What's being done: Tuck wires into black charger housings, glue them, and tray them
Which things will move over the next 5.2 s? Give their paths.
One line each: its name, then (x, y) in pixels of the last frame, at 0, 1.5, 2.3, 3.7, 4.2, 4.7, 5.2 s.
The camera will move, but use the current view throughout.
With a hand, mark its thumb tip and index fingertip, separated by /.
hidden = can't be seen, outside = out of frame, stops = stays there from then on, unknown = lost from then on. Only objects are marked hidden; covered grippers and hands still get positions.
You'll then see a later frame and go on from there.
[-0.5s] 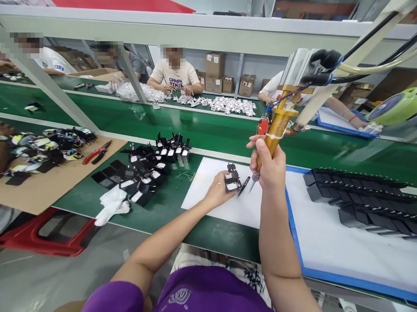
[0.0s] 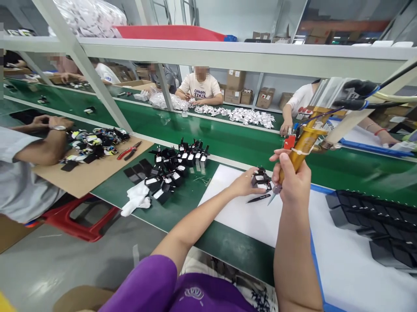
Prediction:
gold glue dispenser: (304, 145) (300, 145) (295, 145) (303, 141) (309, 140) (308, 143) (308, 143)
black charger housing: hidden (227, 201) (249, 211) (241, 184) (251, 171) (254, 174) (254, 174)
left hand: (260, 190)/(257, 169) (227, 211)/(228, 192) (246, 224)/(241, 211) (242, 191)/(236, 183) (250, 180)/(249, 172) (206, 160)/(202, 154) (200, 160)/(201, 156)
right hand: (283, 154)/(277, 153) (277, 154)/(272, 152) (269, 159)/(264, 170) (287, 152)/(272, 155) (291, 150)/(278, 154) (288, 152)/(279, 157) (286, 153)/(280, 158)

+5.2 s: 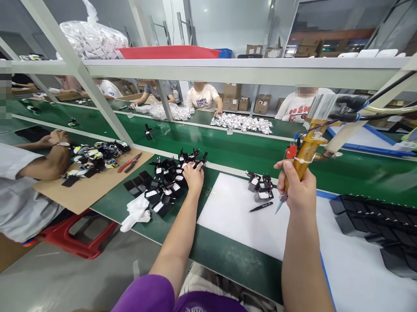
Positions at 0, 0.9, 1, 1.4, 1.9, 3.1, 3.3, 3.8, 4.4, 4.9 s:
gold glue dispenser: (307, 151) (308, 151) (307, 151) (304, 151) (297, 153) (293, 154) (292, 155) (292, 154) (302, 152) (300, 153)
black charger housing: (199, 164) (238, 184) (244, 202) (249, 215) (241, 216) (261, 219) (268, 223) (268, 219) (277, 213) (276, 215)
left hand: (201, 169)/(202, 164) (234, 192)/(231, 179) (238, 209)/(236, 196) (244, 229)/(254, 216) (242, 227)/(238, 207) (260, 230)/(249, 220) (267, 232)/(255, 222) (269, 227)/(258, 214) (283, 224)/(275, 203) (201, 169)/(195, 159)
right hand: (286, 162)/(280, 166) (286, 160)/(282, 164) (285, 160)/(281, 164) (281, 162)/(278, 164) (275, 164)/(269, 164) (269, 170)/(261, 169) (268, 171)/(260, 171) (279, 169)/(264, 169) (287, 164)/(275, 167) (283, 166)/(273, 167)

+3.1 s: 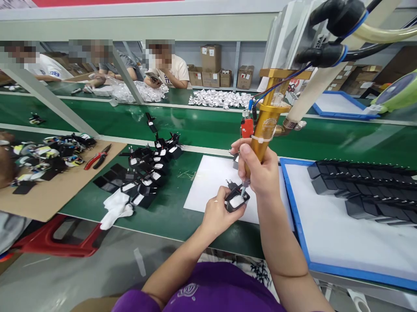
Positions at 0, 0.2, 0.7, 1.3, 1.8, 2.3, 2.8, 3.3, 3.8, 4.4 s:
gold glue dispenser: (266, 126) (265, 127) (265, 126) (276, 123) (274, 125) (275, 126) (275, 123) (267, 126) (266, 128) (265, 129)
black charger housing: (237, 199) (243, 202) (244, 197) (256, 189) stops
black charger housing: hidden hidden hidden hidden (170, 150) (205, 171) (223, 198) (229, 201) (233, 202) (245, 202)
left hand: (242, 206)/(232, 199) (249, 207)/(237, 200) (251, 202)/(240, 192) (264, 196)/(257, 178) (180, 155)/(171, 146) (208, 176)/(202, 171) (226, 206)/(230, 193) (234, 210)/(227, 200) (239, 211)/(229, 201) (251, 207)/(241, 200)
right hand: (241, 146)/(235, 147) (241, 148)/(234, 150) (251, 144)/(238, 146) (261, 138)/(251, 143) (257, 140)/(249, 144) (256, 139)/(250, 143) (254, 140)/(248, 143) (245, 145)/(235, 149) (244, 146)/(239, 157) (243, 149)/(239, 160)

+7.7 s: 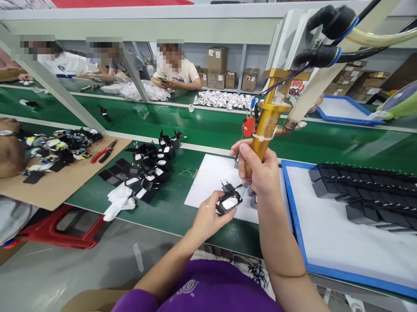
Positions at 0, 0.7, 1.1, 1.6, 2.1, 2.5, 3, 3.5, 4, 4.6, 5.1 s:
gold glue dispenser: (267, 124) (267, 124) (265, 127) (276, 120) (275, 124) (275, 123) (277, 123) (276, 123) (272, 123) (268, 125) (269, 124)
black charger housing: (229, 202) (233, 202) (243, 202) (221, 172) (230, 163) stops
black charger housing: hidden hidden hidden (172, 142) (172, 142) (178, 141) (186, 139) (223, 191) (218, 198) (231, 200) (234, 199)
left hand: (232, 210)/(227, 199) (237, 211)/(231, 200) (247, 209)/(237, 201) (225, 178)/(219, 168) (235, 171)/(227, 160) (185, 138)/(181, 129) (191, 138)/(183, 129) (225, 199)/(233, 181) (223, 208)/(221, 193) (237, 209)/(234, 193) (239, 208)/(236, 194)
right hand: (241, 145)/(235, 150) (243, 146)/(236, 146) (241, 149)/(237, 160) (267, 135)/(246, 136) (263, 138)/(248, 139) (260, 138)/(248, 139) (260, 137)/(249, 138) (259, 137)/(249, 138) (254, 140)/(245, 140) (247, 143)/(240, 152) (247, 143)/(238, 144)

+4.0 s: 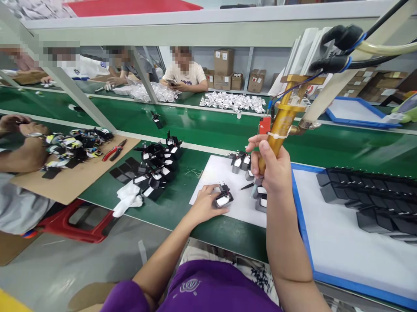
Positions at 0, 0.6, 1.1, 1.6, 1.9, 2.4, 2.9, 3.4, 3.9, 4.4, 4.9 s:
black charger housing: (223, 198) (236, 201) (239, 200) (248, 202) (248, 200) (217, 165) (227, 166) stops
black charger housing: (157, 120) (157, 120) (157, 120) (157, 120) (157, 120) (157, 120) (157, 120) (193, 122) (205, 119) (231, 195) (216, 208)
left hand: (227, 209)/(225, 194) (242, 211)/(239, 194) (244, 210)/(241, 195) (256, 210)/(251, 192) (253, 207)/(247, 189) (221, 171)/(215, 162) (226, 172)/(223, 163) (201, 131)/(189, 120) (208, 130)/(203, 115) (221, 213)/(229, 184) (222, 212)/(218, 198)
right hand: (261, 142)/(252, 141) (254, 145)/(247, 153) (255, 145)/(246, 146) (254, 148)/(249, 159) (260, 146)/(244, 146) (270, 138)/(255, 141) (267, 140)/(255, 142) (262, 143)/(252, 142) (265, 140)/(256, 140) (263, 139)/(255, 141) (256, 143)/(246, 143)

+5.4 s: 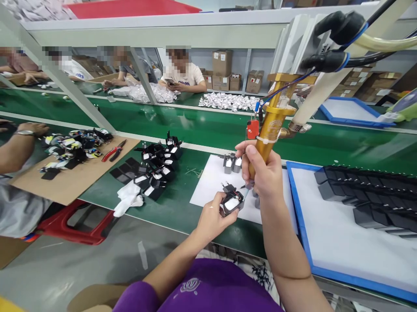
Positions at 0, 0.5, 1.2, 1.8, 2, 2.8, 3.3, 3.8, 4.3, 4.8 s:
gold glue dispenser: (270, 128) (270, 128) (271, 129) (276, 125) (279, 124) (281, 124) (280, 126) (281, 124) (281, 123) (277, 123)
black charger housing: (231, 203) (234, 203) (245, 201) (210, 181) (210, 182) (210, 166) (211, 162) stops
black charger housing: hidden hidden hidden hidden hidden (172, 151) (172, 150) (204, 174) (222, 190) (219, 194)
left hand: (235, 211)/(229, 202) (237, 213)/(231, 202) (250, 210)/(243, 200) (216, 186)/(209, 179) (215, 187)/(209, 178) (215, 169)/(214, 165) (176, 151)/(175, 147) (208, 177)/(203, 174) (226, 202)/(236, 193) (224, 202)/(222, 190)
right hand: (248, 146)/(238, 149) (249, 146)/(243, 154) (249, 147)/(246, 161) (261, 141)/(248, 144) (262, 139)/(250, 143) (263, 139)/(254, 142) (262, 138)/(255, 142) (261, 138)/(255, 142) (262, 137)/(256, 140) (257, 139)/(248, 141)

